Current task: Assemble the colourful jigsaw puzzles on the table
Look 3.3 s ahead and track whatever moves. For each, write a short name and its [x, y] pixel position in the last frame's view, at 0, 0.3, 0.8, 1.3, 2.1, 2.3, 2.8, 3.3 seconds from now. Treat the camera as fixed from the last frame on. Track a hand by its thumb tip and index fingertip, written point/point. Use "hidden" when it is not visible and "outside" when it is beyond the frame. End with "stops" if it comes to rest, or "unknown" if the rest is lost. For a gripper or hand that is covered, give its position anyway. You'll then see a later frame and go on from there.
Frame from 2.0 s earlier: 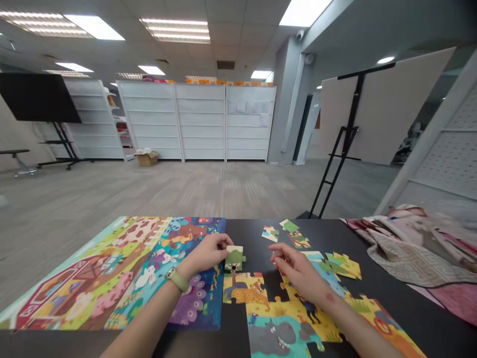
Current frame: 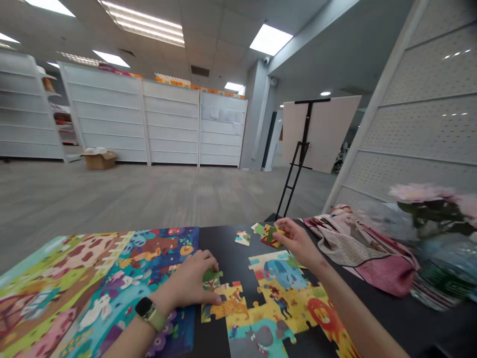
brown and green puzzle piece: [271, 236] [320, 268] [313, 272] [308, 269] [312, 275] stops
green and yellow puzzle piece: [298, 255] [298, 255] [298, 255] [298, 255] [298, 255] [298, 255] [290, 243] [308, 240]
right hand: [273, 235]/[270, 228] [316, 264]/[310, 259] [310, 272]/[304, 269] [301, 261]/[299, 253] [316, 278]/[317, 273] [315, 276]/[311, 269] [291, 248]/[294, 245] [309, 241]/[311, 243]

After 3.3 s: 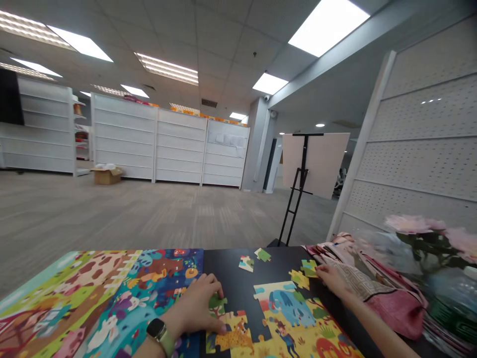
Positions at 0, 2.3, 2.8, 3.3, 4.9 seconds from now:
green and yellow puzzle piece: [310, 267] [307, 270] [306, 269] [301, 296] outside
yellow puzzle piece: [300, 279] hidden hidden hidden outside

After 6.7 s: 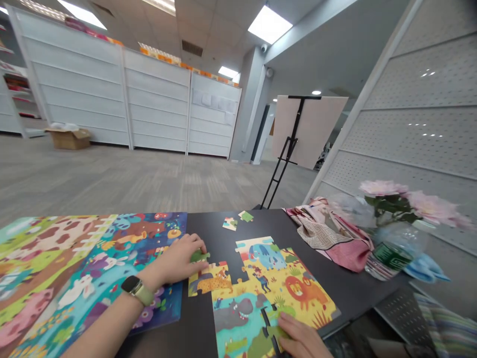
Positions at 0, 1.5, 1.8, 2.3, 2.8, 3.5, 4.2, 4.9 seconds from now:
green treetop puzzle piece: [199, 257] [198, 254] [198, 254] [198, 254] [198, 254] [201, 255] [203, 247] hidden
orange leopard puzzle piece: [218, 277] [218, 277] [218, 277] [218, 277] [218, 277] [213, 274] [222, 267] [220, 269]
left hand: [207, 263]/[205, 257] [194, 242]/[204, 239] [190, 241]/[199, 237] [193, 240]/[199, 242] [203, 273]/[208, 254] [199, 296]/[213, 249] [202, 285]/[214, 242] [219, 294]/[219, 240]

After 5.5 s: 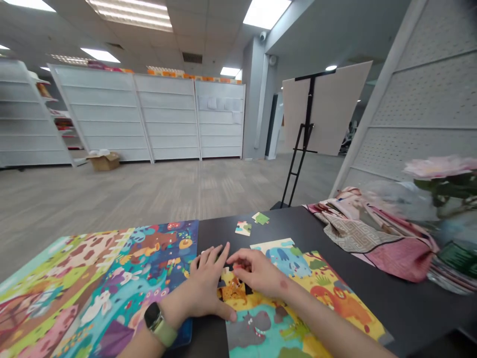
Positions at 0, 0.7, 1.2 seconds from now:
left hand: [236, 320]/[227, 246] [241, 331]/[238, 292] [242, 328]/[240, 292]
right hand: [235, 273]/[225, 266] [244, 303]/[241, 297] [241, 279]/[243, 282]

